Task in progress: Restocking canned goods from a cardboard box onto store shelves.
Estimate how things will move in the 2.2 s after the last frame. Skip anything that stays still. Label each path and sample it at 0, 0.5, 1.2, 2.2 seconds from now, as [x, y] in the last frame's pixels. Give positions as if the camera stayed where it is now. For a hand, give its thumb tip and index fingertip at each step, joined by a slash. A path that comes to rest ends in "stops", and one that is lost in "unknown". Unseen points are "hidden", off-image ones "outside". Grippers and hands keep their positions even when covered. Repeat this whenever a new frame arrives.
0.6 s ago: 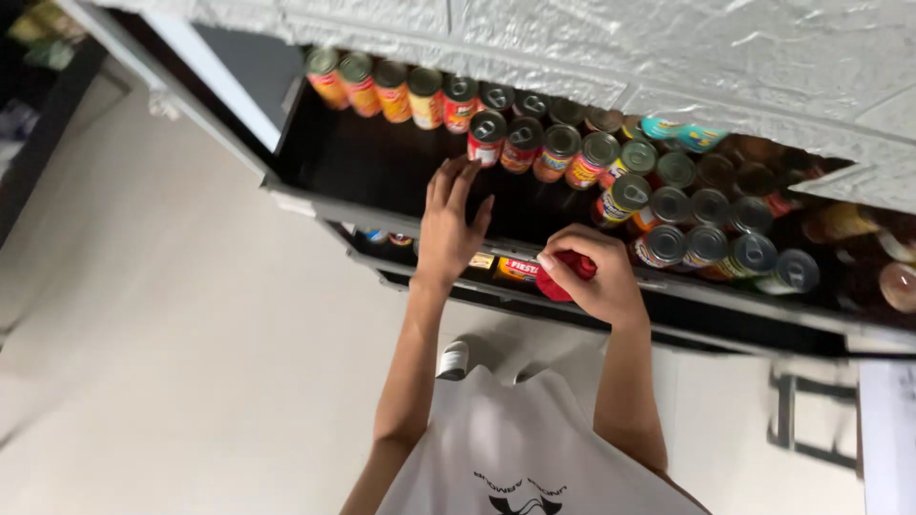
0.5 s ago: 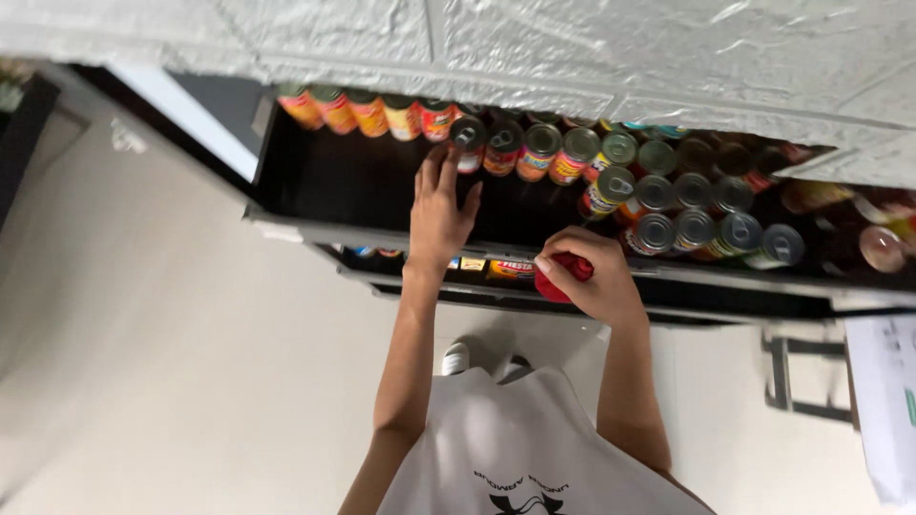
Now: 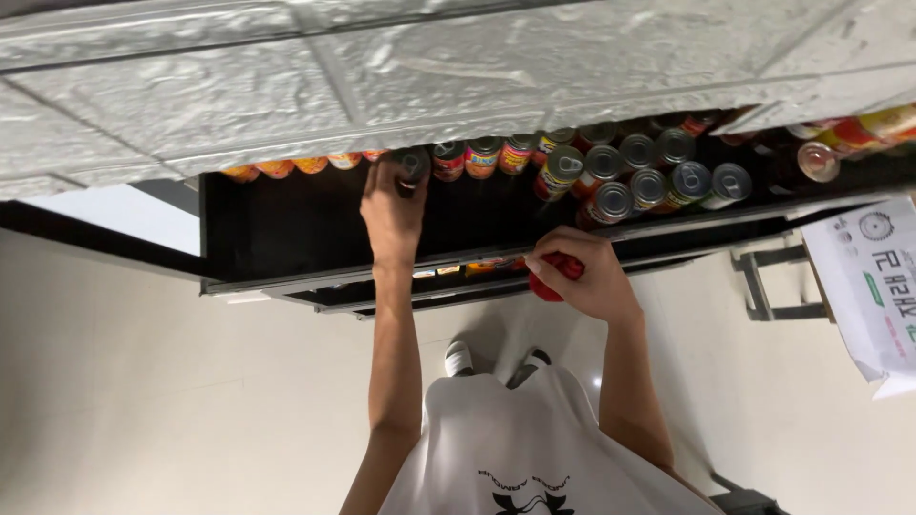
red-labelled pull-tab can: [409, 167] [537, 210] outside outside
crumpled red cloth: [554, 276] [744, 331] outside outside
left hand: [422, 174]/[403, 173] [551, 229]/[514, 199] outside outside
right hand: [530, 264]/[536, 258] [724, 316]/[725, 308] outside outside

